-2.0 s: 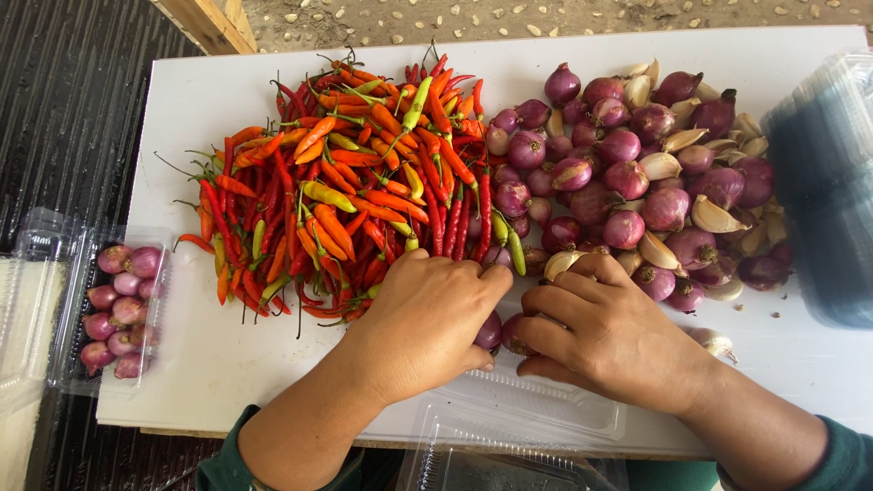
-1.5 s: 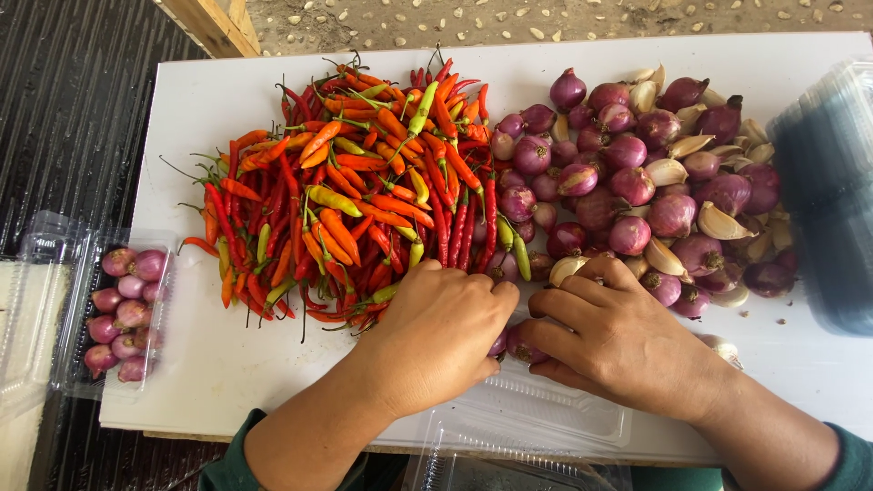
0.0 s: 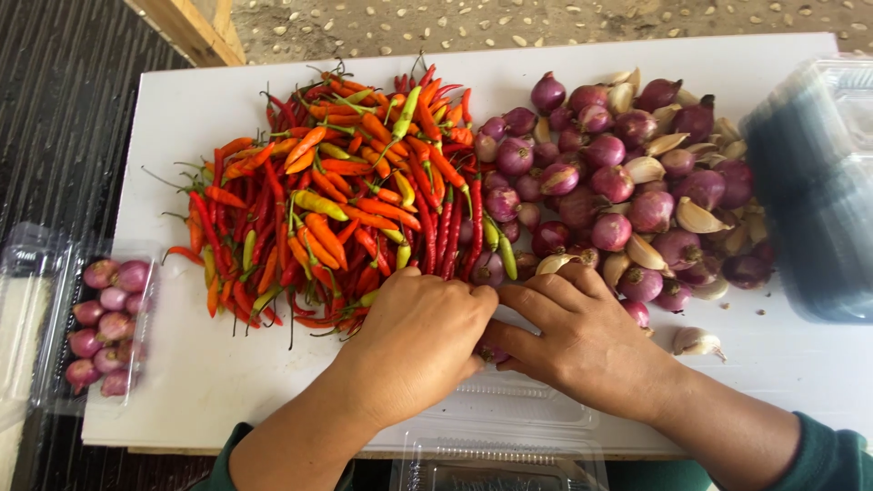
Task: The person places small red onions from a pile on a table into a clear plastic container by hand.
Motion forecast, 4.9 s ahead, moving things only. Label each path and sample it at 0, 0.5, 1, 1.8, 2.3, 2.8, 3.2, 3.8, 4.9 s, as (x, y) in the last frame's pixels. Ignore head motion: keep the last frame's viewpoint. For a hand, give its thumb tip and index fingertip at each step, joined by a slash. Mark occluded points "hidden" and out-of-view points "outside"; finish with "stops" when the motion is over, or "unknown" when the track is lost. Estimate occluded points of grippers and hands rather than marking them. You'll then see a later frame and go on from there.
small pinkish red onion: (611, 230) (615, 229) (610, 236) hidden hidden (528, 353) (524, 352) (517, 350) hidden
left hand: (480, 361)/(470, 324) (485, 359)/(462, 333) (480, 354)/(458, 335) (479, 349)/(466, 333) (458, 379)/(443, 340) (463, 378)/(459, 328) (497, 361)/(486, 325) (483, 361)/(463, 329) (467, 404)/(452, 345)
right hand: (491, 347)/(487, 330) (598, 230)/(627, 223) (589, 240)/(625, 223) (491, 359)/(503, 342) (500, 350)/(482, 357) (499, 342)/(485, 346) (496, 381)/(501, 339) (542, 341)/(520, 340) (485, 363)/(489, 329)

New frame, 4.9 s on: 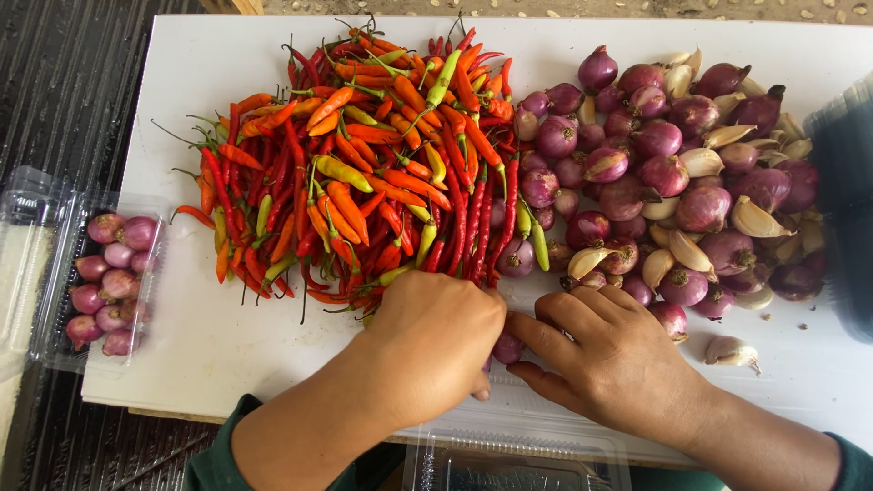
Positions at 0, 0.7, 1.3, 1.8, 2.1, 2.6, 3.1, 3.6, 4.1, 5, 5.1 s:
left hand: (483, 396)/(472, 334) (449, 338)/(479, 326) (500, 365)/(473, 322) (478, 359)/(475, 323) (476, 357)/(475, 323) (484, 360)/(481, 326) (472, 374)/(462, 335) (475, 361)/(469, 328) (468, 369)/(469, 338) (491, 389)/(483, 327) (496, 379)/(496, 322)
right hand: (509, 357)/(517, 321) (512, 355)/(517, 319) (521, 376)/(522, 324) (502, 390)/(527, 326) (527, 349)/(526, 322) (515, 349)/(518, 317) (509, 354)/(528, 322) (509, 359)/(508, 327) (514, 363)/(501, 328) (493, 350)/(528, 325) (497, 351)/(529, 326)

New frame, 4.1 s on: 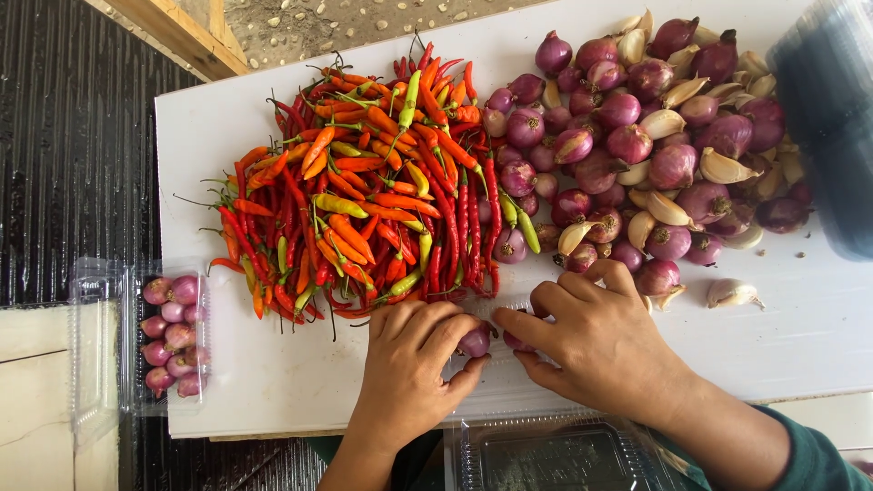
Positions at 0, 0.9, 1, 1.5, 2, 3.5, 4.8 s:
small red onion: (520, 331) (507, 317) (508, 320) (519, 318) (516, 319) (527, 314) (516, 302)
small pinkish red onion: hidden hidden hidden (560, 335) (547, 318) (557, 303) (550, 297)
left hand: (479, 355)/(472, 328) (504, 369)/(484, 316) (507, 359)/(494, 309) (509, 336)/(510, 312) (505, 330)/(518, 312) (517, 322)/(558, 295) (509, 343)/(570, 304)
right hand: (519, 342)/(501, 314) (498, 335)/(524, 306) (502, 335)/(526, 307) (560, 345)/(563, 322) (550, 326)/(544, 306) (607, 239)/(609, 220) (591, 315)/(568, 300)

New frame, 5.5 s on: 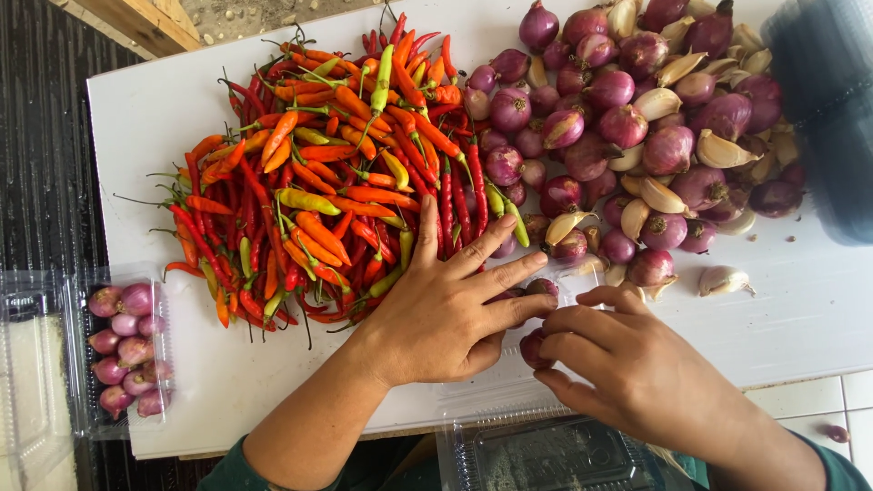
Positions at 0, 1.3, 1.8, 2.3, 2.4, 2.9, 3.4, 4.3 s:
small round purple onion: (618, 245) (618, 245) (618, 245) (618, 245) (618, 245) (614, 251) (614, 254) (564, 333)
left hand: (507, 339)/(552, 299) (514, 339)/(553, 300) (510, 342)/(554, 300) (523, 344)/(548, 302) (526, 342)/(549, 304) (530, 354)/(547, 301) stops
right hand: (537, 369)/(535, 354) (533, 345)/(577, 344) (519, 371)/(563, 340) (545, 345)/(573, 335) (593, 285)/(607, 282) (615, 280)/(619, 237) (619, 269)/(611, 244) (566, 339)/(567, 336)

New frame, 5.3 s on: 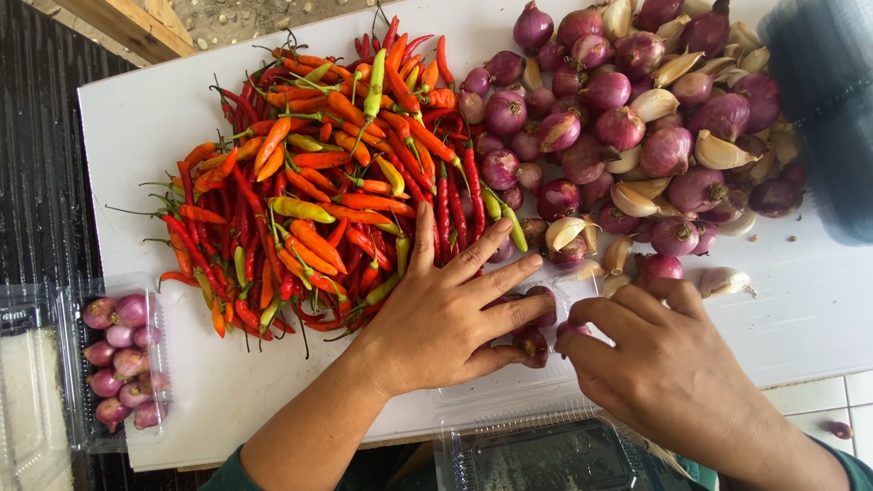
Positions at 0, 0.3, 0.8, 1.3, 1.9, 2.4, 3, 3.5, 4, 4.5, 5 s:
small red onion with root tip: (499, 169) (499, 169) (499, 169) (499, 169) (499, 169) (515, 180) (537, 195) (577, 317) (575, 320) (569, 317) (566, 308)
right hand: (579, 343)/(569, 341) (565, 348)/(567, 337) (565, 359)/(564, 344) (646, 264)/(656, 258) (550, 186)/(547, 209) (512, 191)/(482, 147) (528, 221)/(533, 165) (572, 354)/(572, 303) (583, 341)/(569, 300) (579, 339)/(561, 291) (565, 320)/(572, 299)

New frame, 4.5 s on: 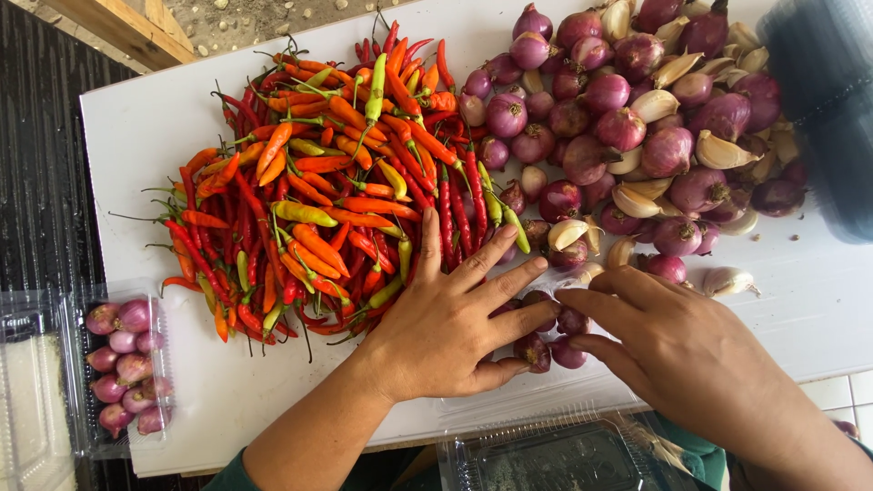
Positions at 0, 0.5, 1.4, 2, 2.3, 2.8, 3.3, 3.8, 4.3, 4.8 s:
glossy crimson onion: (664, 270) (664, 270) (664, 270) (664, 277) (667, 297) (664, 321) (543, 386) (536, 378) (502, 367) (498, 364)
left hand: (533, 368)/(553, 307) (533, 368)/(547, 308) (531, 367)/(553, 308) (522, 366)/(554, 308) (521, 369)/(552, 307) (521, 367)/(552, 305) (533, 355)/(553, 301) (507, 362)/(552, 303) (500, 352)/(543, 301) (496, 353)/(542, 299)
right hand: (582, 340)/(563, 292) (568, 321)/(574, 300) (574, 358)/(576, 335) (636, 302)/(712, 270) (650, 320)/(699, 277) (659, 346)/(660, 301) (552, 413)/(538, 370) (542, 403)/(530, 365) (516, 392)/(500, 366) (514, 386)/(533, 379)

